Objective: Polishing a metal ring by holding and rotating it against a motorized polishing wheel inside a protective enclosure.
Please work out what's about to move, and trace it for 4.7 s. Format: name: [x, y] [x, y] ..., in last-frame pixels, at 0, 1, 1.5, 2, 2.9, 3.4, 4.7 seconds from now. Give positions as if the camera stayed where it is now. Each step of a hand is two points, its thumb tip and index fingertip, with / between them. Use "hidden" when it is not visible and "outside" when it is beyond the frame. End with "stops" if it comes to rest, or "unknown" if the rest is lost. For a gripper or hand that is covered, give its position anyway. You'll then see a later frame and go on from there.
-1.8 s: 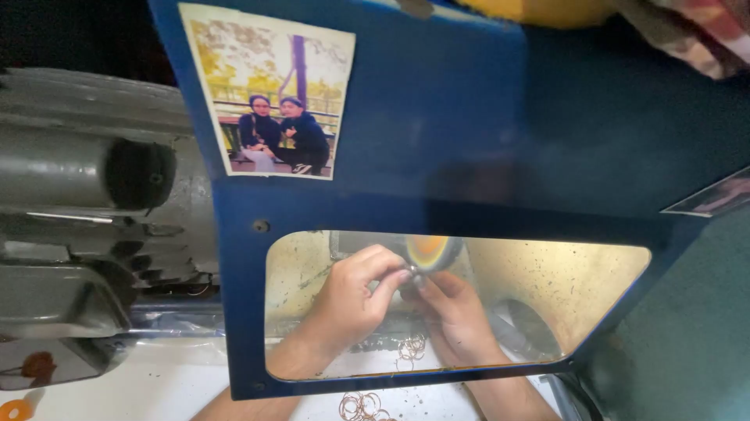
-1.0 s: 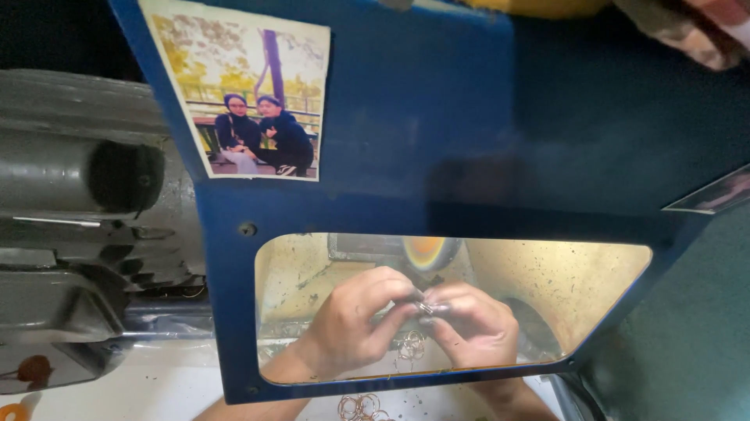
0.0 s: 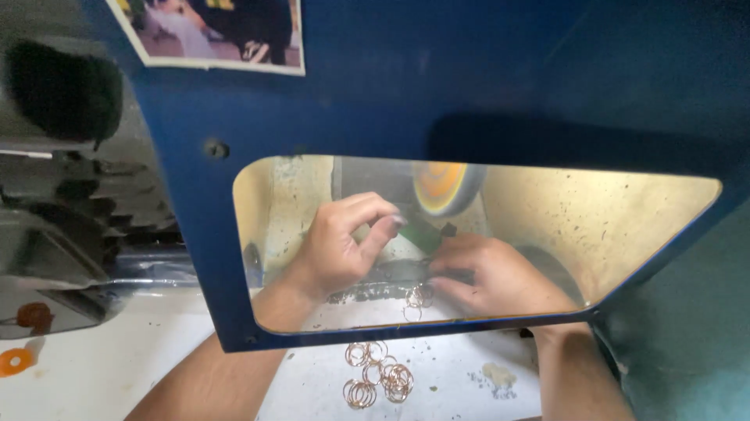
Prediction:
thin metal ring: hidden hidden hidden hidden [387, 350] [382, 346] [422, 230]
left hand: [399, 213]/[405, 229] [405, 225]/[402, 231] [409, 227]/[408, 233] [408, 227]/[408, 232] [409, 225]/[408, 233] [410, 226]/[408, 237] [413, 242]/[410, 241]
right hand: [431, 277]/[428, 274] [411, 309]/[411, 283] [374, 341]/[381, 340] [376, 335]/[378, 340] [378, 361]/[377, 349] [382, 352]/[392, 329] [429, 236]/[422, 226]

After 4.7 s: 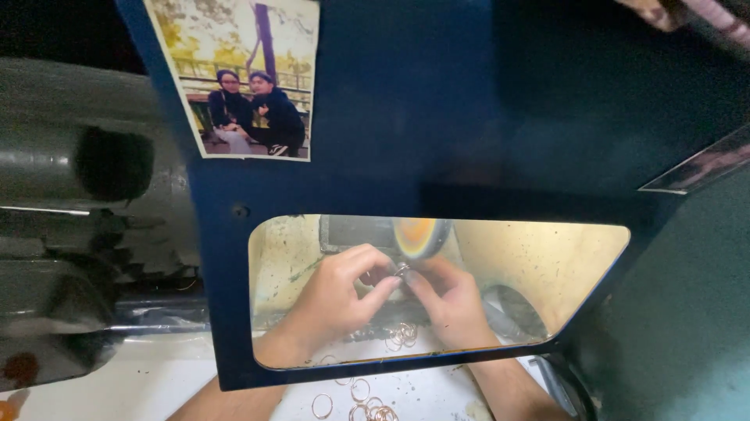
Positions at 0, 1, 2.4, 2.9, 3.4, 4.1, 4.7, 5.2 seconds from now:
thin metal ring: [402, 270] [406, 260] [415, 285] [404, 258] [392, 264] [375, 245] [372, 244] [384, 254]
left hand: [394, 281]/[391, 280] [402, 268]/[400, 273] [412, 298]/[416, 290] [398, 265]/[403, 272] [391, 274]/[386, 278] [375, 254]/[374, 260] [372, 250]/[368, 257] [378, 258]/[382, 264]
right hand: [409, 275]/[402, 266] [406, 264]/[393, 273] [414, 283]/[394, 285] [406, 265]/[393, 273] [387, 281]/[389, 267] [410, 290]/[404, 245] [410, 292]/[410, 251] [400, 293]/[394, 266]

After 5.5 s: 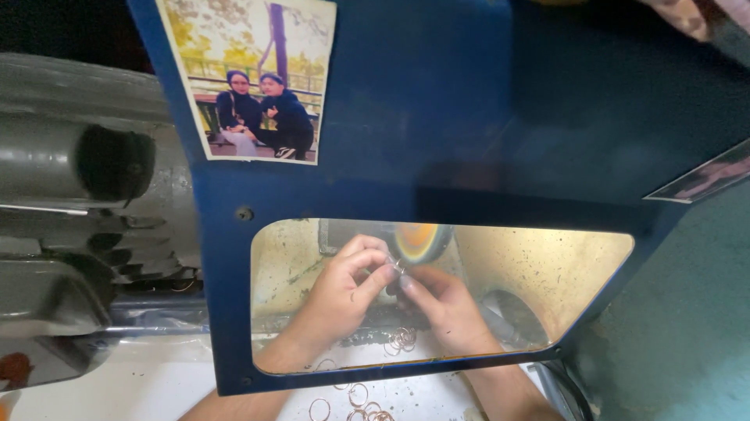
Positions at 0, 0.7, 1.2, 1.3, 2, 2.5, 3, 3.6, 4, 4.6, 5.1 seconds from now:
thin metal ring: [396, 267] [405, 261] [405, 262] [408, 264] [423, 293] [420, 291] [410, 266] [423, 299] [422, 299] [417, 291] [405, 269]
left hand: [394, 265]/[397, 278] [402, 264]/[401, 273] [402, 264]/[401, 277] [405, 267]/[404, 279] [420, 305]/[416, 302] [416, 303]/[415, 299] [408, 272]/[405, 281] [428, 316]/[418, 308] [427, 314]/[417, 307] [421, 303]/[415, 303] [403, 268]/[405, 285]
right hand: [403, 280]/[391, 280] [407, 273]/[395, 280] [407, 276]/[399, 283] [411, 279]/[400, 279] [421, 302]/[415, 298] [423, 295]/[407, 295] [413, 270]/[396, 280] [420, 298]/[416, 317] [421, 296]/[420, 319] [421, 294]/[404, 300] [415, 275]/[404, 280]

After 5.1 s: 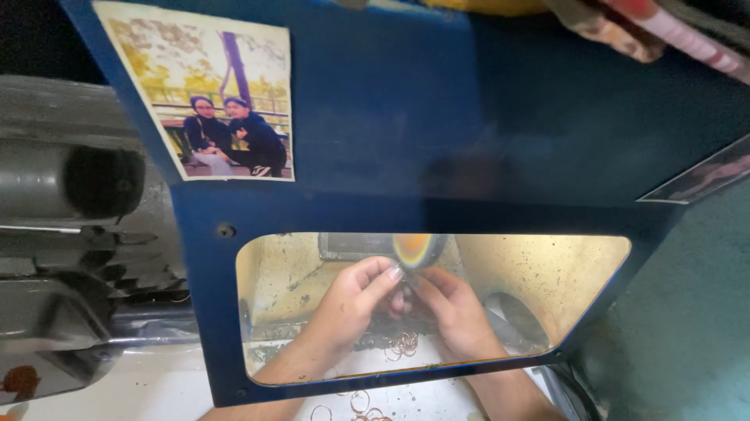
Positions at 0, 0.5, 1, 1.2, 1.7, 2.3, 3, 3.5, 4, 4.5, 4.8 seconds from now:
thin metal ring: [402, 272] [399, 268] [397, 267] [399, 266] [397, 263] [410, 288] [397, 264] [402, 269] [404, 274] [404, 278] [395, 265]
left hand: [399, 272]/[402, 289] [399, 269]/[407, 281] [396, 265]/[404, 281] [398, 269]/[410, 276] [394, 264]/[403, 277] [398, 290]/[397, 294] [397, 272]/[398, 276] [400, 272]/[405, 281] [398, 275]/[399, 280] [398, 283]/[392, 287] [398, 270]/[401, 273]
right hand: [412, 279]/[403, 283] [407, 278]/[398, 275] [409, 273]/[397, 281] [410, 275]/[402, 272] [405, 271]/[398, 281] [415, 292]/[413, 287] [407, 270]/[399, 276] [409, 270]/[401, 276] [407, 275]/[392, 272] [410, 284]/[405, 282] [403, 271]/[393, 263]

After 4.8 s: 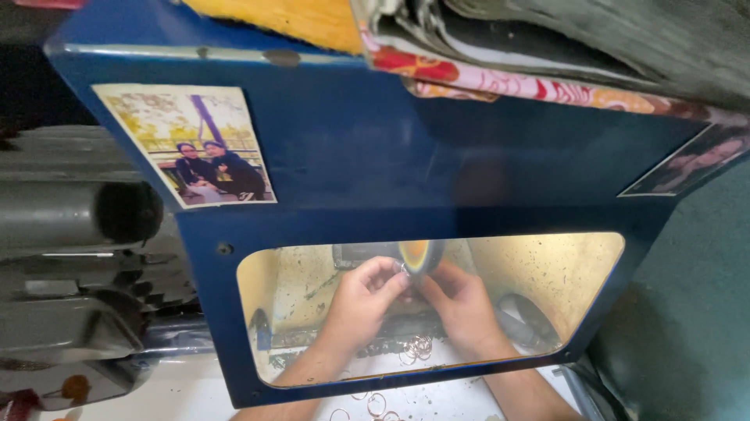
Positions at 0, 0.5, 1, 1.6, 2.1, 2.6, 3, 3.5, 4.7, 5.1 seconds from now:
thin metal ring: [407, 270] [415, 278] [411, 279] [412, 281] [411, 278] [407, 270] [416, 288] [414, 285] [413, 283] [408, 271]
left hand: [408, 275]/[412, 278] [413, 279]/[409, 281] [409, 284]/[405, 291] [414, 287]/[409, 292] [411, 286]/[403, 294] [405, 276]/[407, 288] [411, 289]/[409, 302] [408, 291]/[400, 281] [405, 288]/[404, 292] [399, 272]/[406, 282]
right hand: [414, 275]/[405, 268] [420, 277]/[410, 268] [419, 283]/[409, 270] [419, 282]/[408, 277] [418, 282]/[411, 274] [414, 278]/[408, 273] [419, 298]/[416, 291] [418, 294]/[413, 284] [421, 280]/[412, 286] [419, 279]/[408, 273]

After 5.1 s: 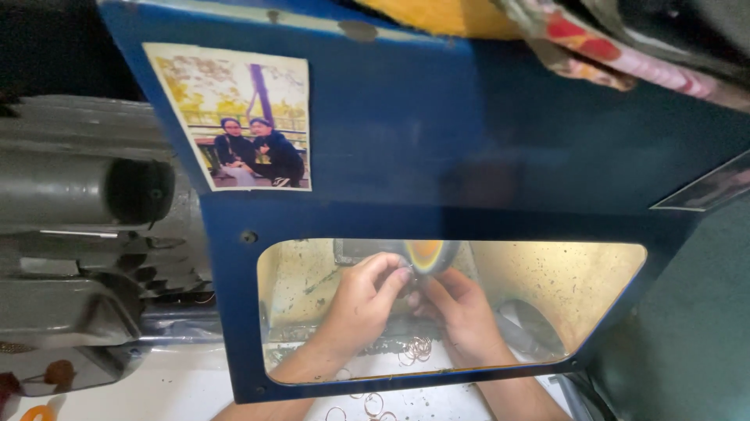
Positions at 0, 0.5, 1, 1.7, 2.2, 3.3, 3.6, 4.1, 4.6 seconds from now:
thin metal ring: [411, 269] [414, 268] [418, 273] [418, 281] [412, 271] [414, 285] [415, 278] [410, 268] [414, 273]
left hand: [404, 269]/[410, 280] [407, 271]/[415, 275] [409, 273]/[417, 279] [407, 283]/[411, 289] [407, 271]/[415, 282] [416, 304]/[413, 285] [407, 283]/[411, 282] [409, 273]/[413, 276] [411, 275]/[417, 277]

